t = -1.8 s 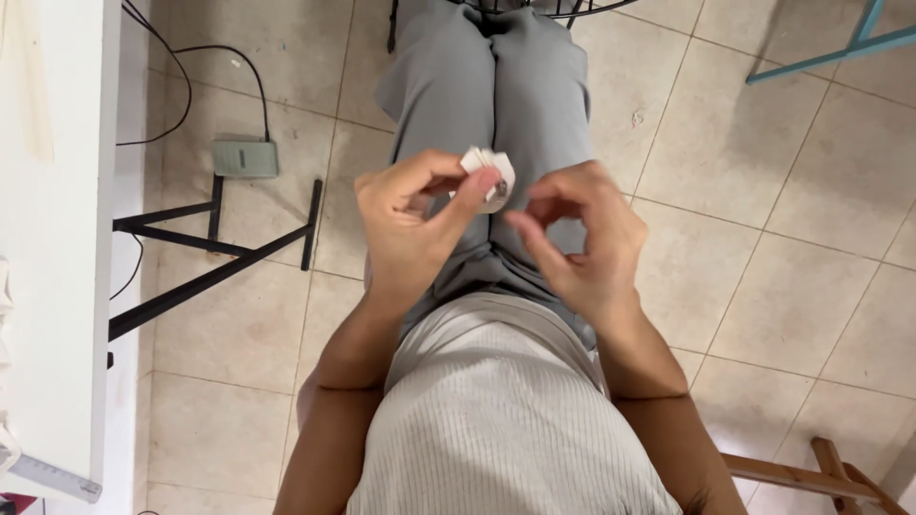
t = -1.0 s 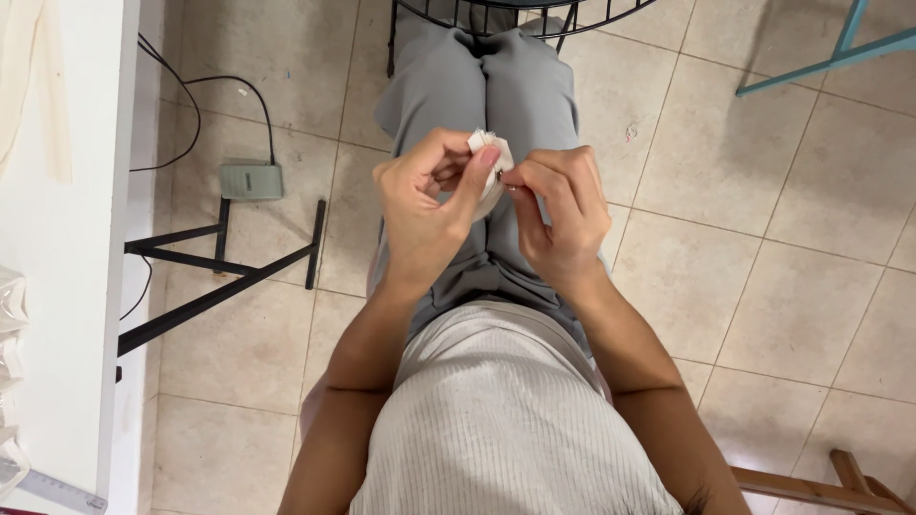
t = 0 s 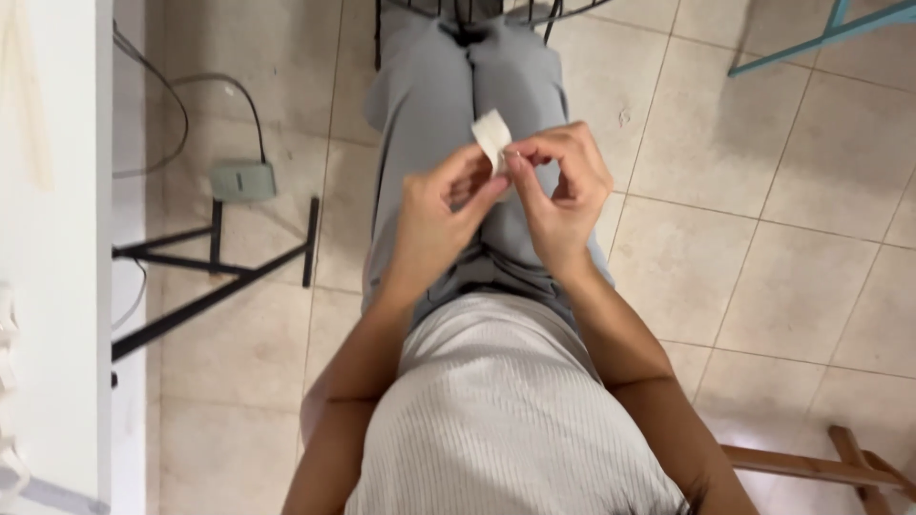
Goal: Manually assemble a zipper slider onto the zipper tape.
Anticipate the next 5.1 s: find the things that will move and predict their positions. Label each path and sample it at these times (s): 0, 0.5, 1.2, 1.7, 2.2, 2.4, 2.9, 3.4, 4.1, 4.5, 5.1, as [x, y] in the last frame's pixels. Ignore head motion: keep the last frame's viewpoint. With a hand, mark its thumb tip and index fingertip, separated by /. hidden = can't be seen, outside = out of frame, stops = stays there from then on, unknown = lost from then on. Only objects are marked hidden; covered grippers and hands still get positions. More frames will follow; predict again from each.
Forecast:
white zipper tape: [494, 146] [531, 124] [519, 144] [531, 125] [479, 125] [477, 122] [439, 128] [506, 148] [503, 200] [509, 182] [513, 164]
small metal zipper slider: [504, 154] [506, 171] [503, 163] [503, 163] [495, 152] [491, 163] [481, 189] [525, 160] [519, 170] [529, 161] [533, 140]
left hand: [501, 178]/[499, 147] [502, 178]/[507, 168] [491, 167]/[498, 171] [505, 174]/[499, 148] [479, 136]/[482, 128] [478, 132]/[482, 128] [413, 85]/[420, 90] [499, 165]/[497, 162] [507, 169]/[505, 162] [512, 175]/[510, 168] [505, 155]/[509, 148]
right hand: [512, 155]/[519, 150] [517, 143]/[508, 138] [535, 132]/[518, 129] [523, 136]/[514, 132] [489, 157]/[506, 135] [495, 149]/[502, 136] [490, 189]/[498, 176] [536, 168]/[540, 157] [529, 175]/[541, 165] [521, 170]/[545, 170] [529, 148]/[551, 151]

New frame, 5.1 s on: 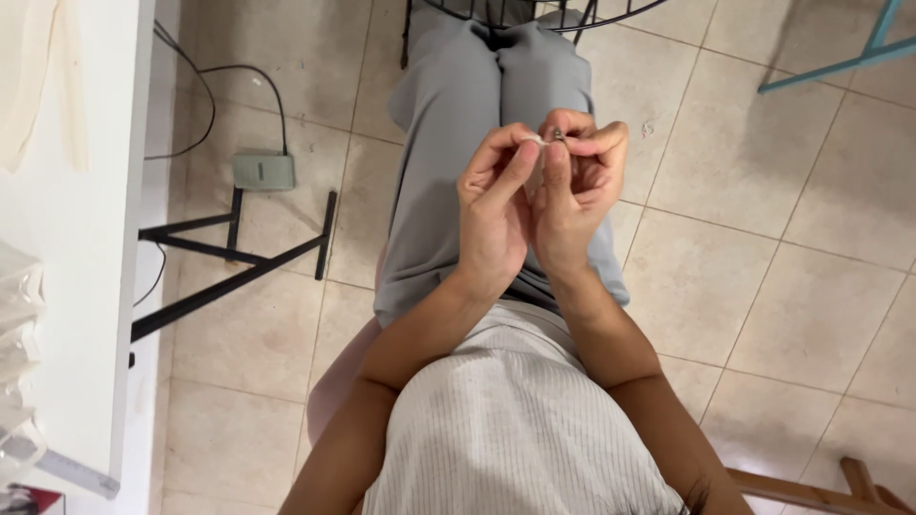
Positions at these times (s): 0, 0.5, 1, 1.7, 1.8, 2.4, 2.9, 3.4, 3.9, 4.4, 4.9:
white zipper tape: [535, 160] [527, 178] [526, 143] [527, 196] [523, 196] [510, 204] [504, 211] [530, 189] [544, 188] [542, 220] [541, 225]
small metal zipper slider: [557, 136] [544, 139] [558, 131] [560, 161] [560, 168] [554, 181] [550, 184] [547, 186] [544, 189] [552, 202] [542, 216]
left hand: [527, 151]/[532, 144] [530, 147]/[525, 140] [536, 152]/[527, 128] [547, 193]/[539, 197] [544, 193]/[535, 198] [541, 197]/[531, 199] [531, 208]/[527, 204] [545, 195]/[545, 188] [543, 199]/[545, 177] [545, 204]/[543, 184] [528, 215]/[529, 204]
right hand: [552, 144]/[574, 148] [536, 146]/[562, 150] [558, 141]/[583, 143] [572, 161]/[582, 156] [572, 167]/[583, 163] [561, 178]/[572, 181] [551, 189]/[559, 185] [548, 185]/[561, 179] [559, 204]/[570, 188] [561, 201]/[571, 196] [553, 209]/[562, 203]

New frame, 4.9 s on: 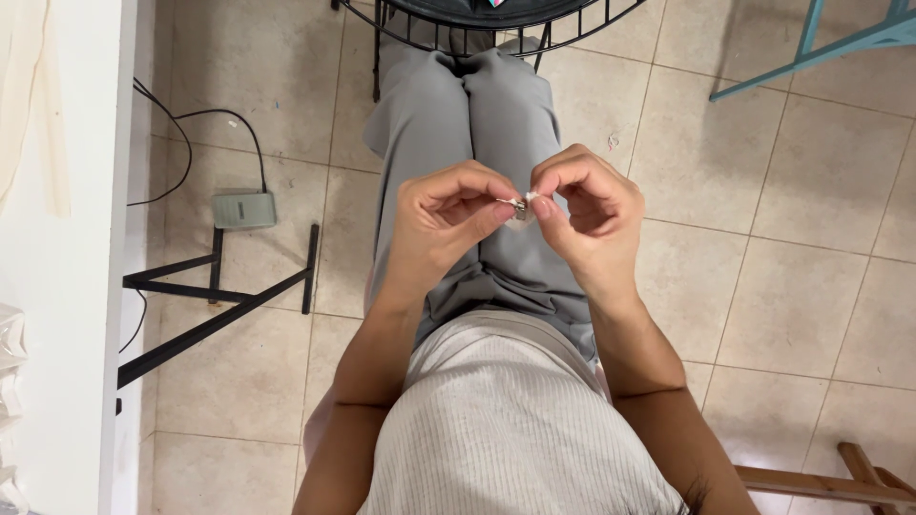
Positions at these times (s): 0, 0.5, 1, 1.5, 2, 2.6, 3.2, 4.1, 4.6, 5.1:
white zipper tape: [520, 216] [509, 194] [517, 209] [512, 205] [511, 204] [508, 205] [519, 214] [511, 197] stops
right hand: [530, 201]/[537, 193] [527, 208]/[542, 201] [534, 216]/[541, 202] [525, 216]/[530, 206] [524, 212]/[529, 205] [524, 213]/[530, 204] [529, 216]/[541, 199] [507, 206]/[536, 194] [526, 197]/[541, 192] [527, 197]/[542, 194]

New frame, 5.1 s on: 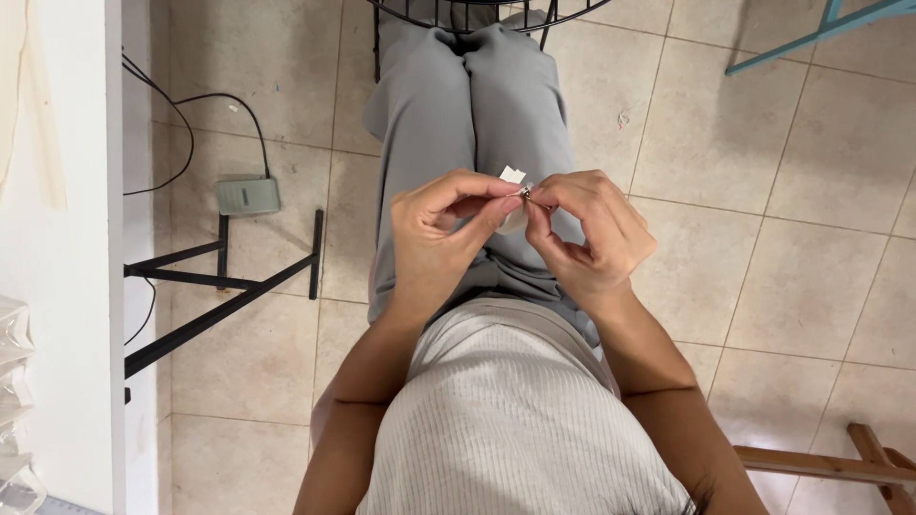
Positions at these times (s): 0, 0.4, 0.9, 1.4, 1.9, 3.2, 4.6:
white zipper tape: [514, 197] [514, 196] [507, 214] [528, 213] [527, 202] [524, 202] [536, 211]
small metal zipper slider: [524, 193] [524, 191] [521, 197] [518, 202] [521, 220] [517, 218] [517, 213]
left hand: [514, 198]/[515, 185] [512, 194]/[513, 184] [508, 191]/[512, 181] [510, 201]/[513, 195] [512, 218]/[512, 216] [513, 217]/[508, 211] [510, 222]/[516, 203]
right hand: [531, 191]/[547, 189] [530, 188]/[545, 188] [505, 201]/[514, 188] [537, 205]/[544, 196] [533, 229]/[546, 227] [526, 228]/[535, 220] [526, 220]/[536, 212]

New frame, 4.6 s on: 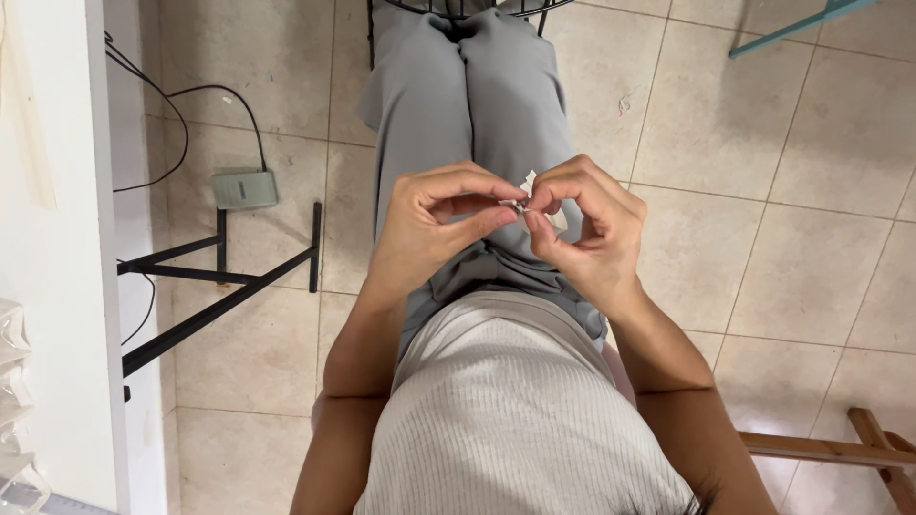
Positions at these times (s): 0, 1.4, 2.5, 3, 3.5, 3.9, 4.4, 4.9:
white zipper tape: [535, 203] [531, 189] [558, 315] [528, 325] [518, 332] [428, 286] [512, 219] [507, 198]
small metal zipper slider: [515, 206] [510, 196] hidden hidden hidden hidden [524, 204] [537, 165]
left hand: [508, 215]/[515, 195] [504, 203]/[502, 191] [495, 457]/[507, 450] unknown
right hand: [525, 212]/[535, 204] [515, 223]/[536, 209] [557, 367]/[583, 397] [555, 409]/[569, 421] [561, 414]/[582, 421] [547, 427]/[590, 445] [553, 214]/[536, 227] [542, 177]/[537, 177]

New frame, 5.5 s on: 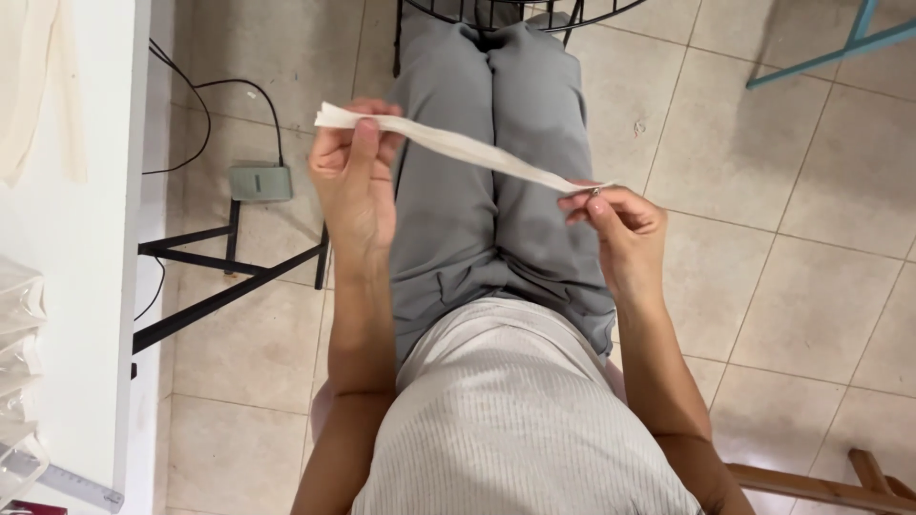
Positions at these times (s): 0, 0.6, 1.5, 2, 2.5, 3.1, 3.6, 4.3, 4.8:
white zipper tape: [469, 150] [497, 182] [474, 182] [514, 188] [502, 188] [515, 178] [521, 197] [495, 213] [490, 218]
small metal zipper slider: [594, 192] [535, 181] [536, 178] [537, 176] [535, 179] [535, 177] [546, 187] stops
left hand: [375, 123]/[370, 113] [536, 191]/[534, 162] [517, 187]/[521, 188] [512, 177]/[530, 191] [517, 180]/[512, 173] [525, 179]/[519, 161] [518, 185]/[516, 178] [527, 195]/[521, 188] [529, 199]/[519, 191]
right hand: [601, 193]/[590, 198] [548, 175]/[539, 200] [521, 197]/[536, 186] [545, 180]/[552, 171] [536, 184]/[552, 184] [535, 180]/[556, 185] [545, 185]/[570, 188] [559, 182]/[567, 176] [559, 179]/[570, 184]

